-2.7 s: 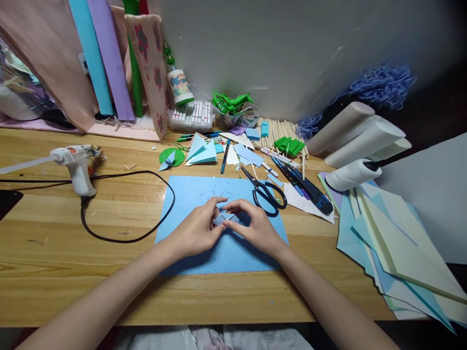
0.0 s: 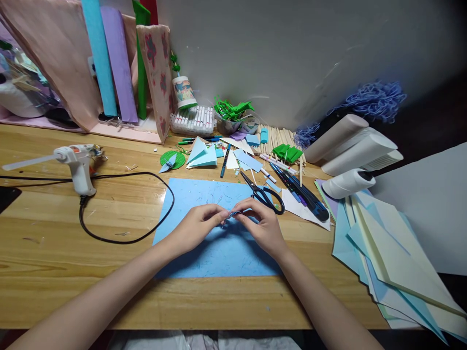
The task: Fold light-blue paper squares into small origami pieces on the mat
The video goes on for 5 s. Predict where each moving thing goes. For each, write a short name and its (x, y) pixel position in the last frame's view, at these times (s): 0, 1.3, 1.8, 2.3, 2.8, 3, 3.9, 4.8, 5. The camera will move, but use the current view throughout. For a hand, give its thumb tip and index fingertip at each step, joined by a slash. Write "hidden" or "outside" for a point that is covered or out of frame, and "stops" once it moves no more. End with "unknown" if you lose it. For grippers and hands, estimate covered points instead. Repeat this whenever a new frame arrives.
light-blue origami paper square: (230, 216) (231, 217) (231, 216) (228, 213) (229, 212) (230, 215) (230, 221) (222, 226) (221, 227)
left hand: (229, 213)/(230, 223) (228, 213)/(233, 224) (233, 220)/(235, 215) (231, 218)/(234, 208) (229, 214)/(230, 203) (226, 210)/(230, 204) (227, 216)/(227, 209) (218, 201)/(209, 218) (216, 201)/(207, 217)
right hand: (237, 213)/(234, 214) (242, 213)/(236, 211) (239, 217)/(230, 216) (231, 222)/(229, 206) (237, 217)/(231, 202) (235, 213)/(229, 212) (236, 205)/(236, 212) (235, 220)/(221, 203) (235, 221)/(218, 205)

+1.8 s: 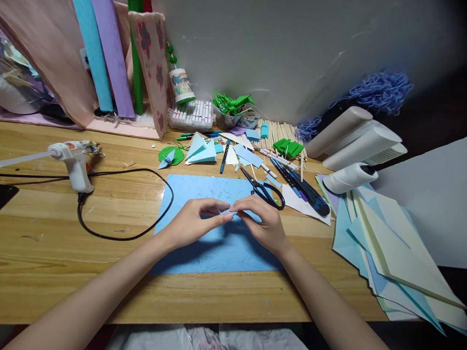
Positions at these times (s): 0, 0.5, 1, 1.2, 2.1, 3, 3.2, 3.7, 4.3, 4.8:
light-blue origami paper square: (231, 212) (228, 209) (228, 208) (230, 211) (230, 217) (221, 222) (220, 223) (218, 227) stops
left hand: (233, 216)/(235, 210) (231, 213)/(234, 204) (228, 209)/(230, 199) (226, 206)/(230, 200) (227, 212)/(227, 205) (217, 197)/(209, 214) (216, 197)/(207, 213) (215, 199)/(211, 214) (220, 199)/(208, 214) (215, 197)/(209, 212)
right hand: (239, 212)/(230, 212) (231, 218)/(229, 202) (236, 213)/(230, 197) (235, 209)/(228, 208) (236, 201)/(236, 208) (235, 216)/(220, 199) (235, 216)/(217, 201) (232, 221)/(215, 208) (231, 224)/(214, 211) (231, 226)/(214, 212)

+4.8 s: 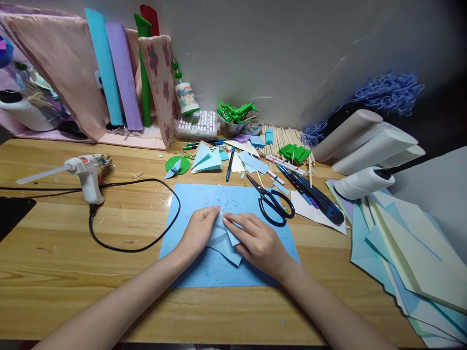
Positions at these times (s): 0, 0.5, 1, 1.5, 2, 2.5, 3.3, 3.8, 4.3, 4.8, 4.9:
light-blue origami paper square: (223, 239) (223, 245) (223, 247) (240, 238) (239, 250) (241, 254) stops
left hand: (222, 206)/(217, 222) (225, 210)/(213, 226) (223, 209)/(229, 226) (232, 220)/(232, 225) (238, 236)/(229, 230) (240, 232)/(233, 232) (238, 231)/(234, 233) (237, 227)/(234, 231) (237, 230)/(235, 230) stops
right hand: (240, 236)/(222, 223) (237, 241)/(223, 227) (234, 238)/(224, 232) (242, 214)/(244, 223) (235, 221)/(238, 226) (235, 223)/(238, 229) (236, 222)/(237, 230) stops

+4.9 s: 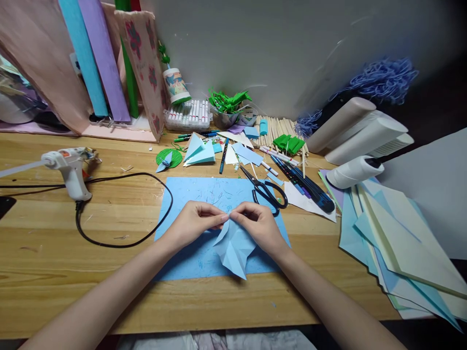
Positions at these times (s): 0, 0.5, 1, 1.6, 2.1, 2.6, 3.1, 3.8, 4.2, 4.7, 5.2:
light-blue origami paper square: (233, 246) (235, 243) (236, 245) (235, 245) (237, 245) (237, 245) (238, 246) (243, 235) (234, 234) (221, 233) (224, 217)
left hand: (230, 219)/(229, 220) (230, 222)/(227, 222) (230, 218)/(230, 220) (231, 222)/(228, 224) (234, 224)/(231, 228) (232, 229)/(229, 229) (231, 230)/(229, 223) (234, 228)/(231, 225) (231, 225)/(227, 213) (224, 216)/(225, 213) (220, 202)/(211, 198)
right hand: (230, 213)/(231, 220) (230, 212)/(228, 218) (231, 211)/(228, 216) (229, 215)/(225, 217) (233, 211)/(231, 216) (231, 214)/(230, 221) (229, 215)/(231, 220) (235, 210)/(237, 213) (232, 216)/(231, 217) (236, 218)/(234, 220) (232, 218)/(229, 210)

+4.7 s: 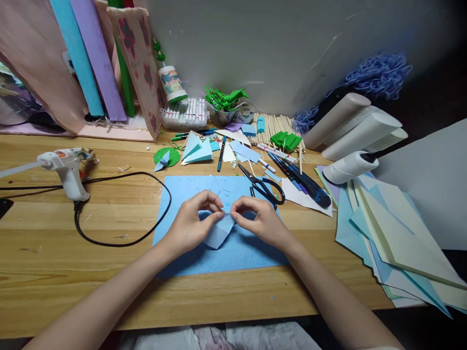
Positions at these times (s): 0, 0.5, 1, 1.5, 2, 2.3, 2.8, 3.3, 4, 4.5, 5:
light-blue origami paper square: (220, 229) (222, 214) (233, 214) (228, 220) (227, 224) (224, 229) (221, 233) (219, 233) (223, 220) (235, 235) (231, 239)
left hand: (222, 213)/(223, 210) (218, 199)/(209, 196) (226, 207)/(217, 224) (221, 197)/(219, 211) (215, 198)/(212, 215) (214, 199)/(210, 217) (215, 198)/(209, 217) (213, 198)/(210, 217) (210, 194)/(211, 210) (227, 225)/(221, 221) (230, 221)/(226, 218)
right hand: (234, 215)/(232, 217) (230, 214)/(227, 207) (237, 205)/(234, 202) (236, 214)/(220, 198) (235, 221)/(215, 207) (233, 226)/(212, 211) (232, 228)/(213, 214) (229, 229)/(217, 223) (232, 214)/(220, 208) (226, 214)/(234, 214) (226, 215)/(231, 215)

